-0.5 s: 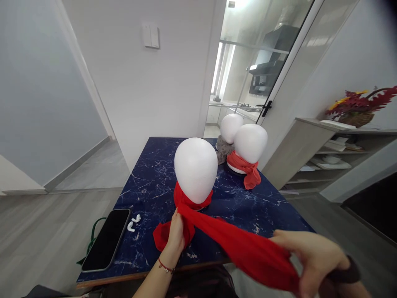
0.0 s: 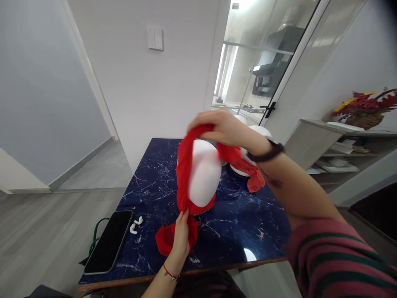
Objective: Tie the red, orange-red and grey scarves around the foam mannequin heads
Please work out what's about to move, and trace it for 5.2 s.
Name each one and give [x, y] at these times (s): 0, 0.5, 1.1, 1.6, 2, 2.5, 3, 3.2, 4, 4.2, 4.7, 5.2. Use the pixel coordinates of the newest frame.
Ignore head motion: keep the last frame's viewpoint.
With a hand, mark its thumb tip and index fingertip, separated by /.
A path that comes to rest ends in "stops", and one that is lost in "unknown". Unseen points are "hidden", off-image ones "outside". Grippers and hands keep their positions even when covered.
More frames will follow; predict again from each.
red scarf: [185, 190] [189, 210] [201, 217] [199, 224] [198, 227] [200, 223] [200, 223] [200, 223] [201, 221] [200, 217] stops
left hand: [190, 208]/[191, 205] [190, 208]/[190, 208] [189, 215]/[189, 209] [194, 222]/[200, 219] [193, 226]/[206, 219] [217, 256]/[217, 248] [185, 226]/[184, 220] [188, 223]/[187, 219] [198, 212]/[198, 211] [198, 211]/[199, 211] [201, 219]/[199, 212] [200, 219]/[199, 211]
right hand: [197, 133]/[187, 133] [204, 148]/[207, 152] [209, 208]/[206, 209] [204, 207]/[198, 212] [202, 217]/[198, 227] [200, 232]/[196, 221] [205, 237]/[199, 217] [207, 247]/[200, 217] [224, 245]/[222, 242] [213, 223]/[210, 226] [214, 211]/[210, 201] [215, 207]/[220, 199]

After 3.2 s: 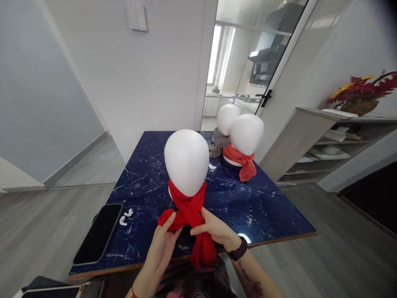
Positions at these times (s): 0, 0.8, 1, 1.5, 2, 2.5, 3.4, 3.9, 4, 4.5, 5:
white foam mannequin head: [187, 166] [187, 166] [187, 166] [187, 166] [187, 166] [187, 166] [187, 166] [187, 166] [187, 166] [187, 166] [195, 164]
red scarf: [188, 213] [189, 211] [189, 208] [188, 206] [189, 205] [190, 204] [194, 208] [191, 213] [190, 212] [191, 213] [196, 211]
left hand: [175, 214]/[175, 210] [186, 203]/[187, 201] [187, 202]/[187, 202] [190, 209]/[188, 202] [189, 209]/[188, 202] [187, 207]/[185, 199] [201, 219]/[201, 210] [185, 207]/[184, 210] [189, 206]/[188, 207] [180, 206]/[172, 198] [189, 202]/[183, 187]
right hand: [192, 235]/[187, 207] [211, 233]/[209, 229] [201, 212]/[199, 216] [201, 201]/[198, 192] [203, 197]/[209, 190] [208, 190]/[205, 191] [206, 249]/[199, 243] [206, 202]/[207, 200] [194, 206]/[196, 210] [210, 197]/[209, 185] [202, 201]/[207, 180]

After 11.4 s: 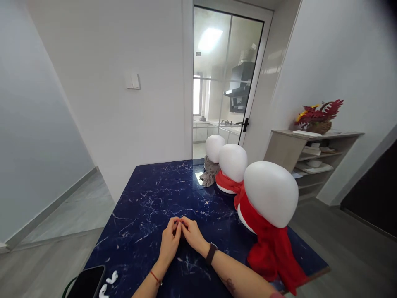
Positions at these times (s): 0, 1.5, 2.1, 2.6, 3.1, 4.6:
white foam mannequin head: [269, 197] [269, 197] [269, 197] [269, 197] [270, 197] [171, 173]
red scarf: [269, 242] [269, 242] [269, 242] [269, 242] [267, 241] [176, 210]
left hand: [181, 224]/[183, 223] [182, 225]/[180, 228] [181, 224]/[180, 226] [234, 246]/[232, 221] [257, 237]/[252, 210] [165, 195]/[162, 187]
right hand: [180, 223]/[176, 226] [180, 226]/[177, 232] [236, 226]/[233, 222] [296, 218]/[292, 213] [279, 218]/[272, 213] [191, 184]/[188, 182]

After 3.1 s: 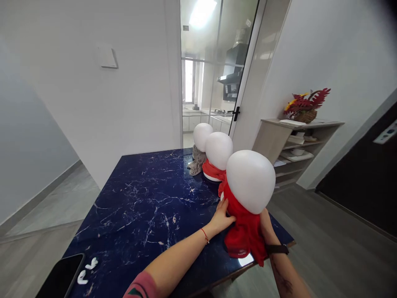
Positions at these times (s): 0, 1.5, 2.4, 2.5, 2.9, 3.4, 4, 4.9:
white foam mannequin head: [249, 184] [153, 162] stops
red scarf: [244, 223] [161, 199] [161, 198] [161, 198] [161, 195] [158, 186] [157, 194] [159, 186]
left hand: [235, 220]/[232, 196] [149, 186]/[146, 177] [150, 195]/[155, 190] [151, 196]/[155, 191] [149, 194]/[150, 191] [138, 192]/[138, 191] [125, 190]/[135, 183] [154, 193]/[150, 186]
right hand: [256, 203]/[251, 198] [176, 174]/[174, 172] [167, 183]/[168, 190] [166, 183]/[168, 190] [171, 182]/[170, 186] [177, 180]/[176, 181] [186, 175]/[183, 177] [182, 178]/[185, 178]

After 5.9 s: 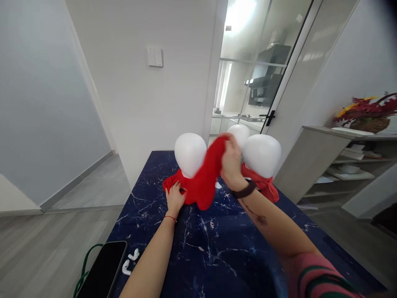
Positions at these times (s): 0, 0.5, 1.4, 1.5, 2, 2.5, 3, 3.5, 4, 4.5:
white foam mannequin head: [190, 157] [190, 157] [190, 157] [190, 157] [190, 157] [193, 157] [152, 141] [153, 151] [156, 144] [155, 143]
red scarf: [200, 184] [196, 183] [168, 168] [161, 160] [207, 192] [207, 189] [210, 181] [184, 175] [192, 158] [192, 158]
left hand: [188, 190]/[184, 184] [189, 190]/[181, 180] [185, 190]/[182, 183] [185, 190]/[182, 183] [189, 183]/[179, 174] [196, 172]/[184, 162] [162, 162]/[152, 154] [159, 166]/[149, 157] [163, 157]/[155, 152] [162, 166]/[152, 161]
right hand: [226, 141]/[220, 134] [214, 191]/[218, 180] [164, 128]/[159, 125] [170, 134]/[165, 132] [214, 200]/[217, 187] [221, 196]/[216, 191] [225, 166]/[228, 159] [192, 175]/[189, 171] [200, 182]/[195, 173] [226, 199]/[223, 196]

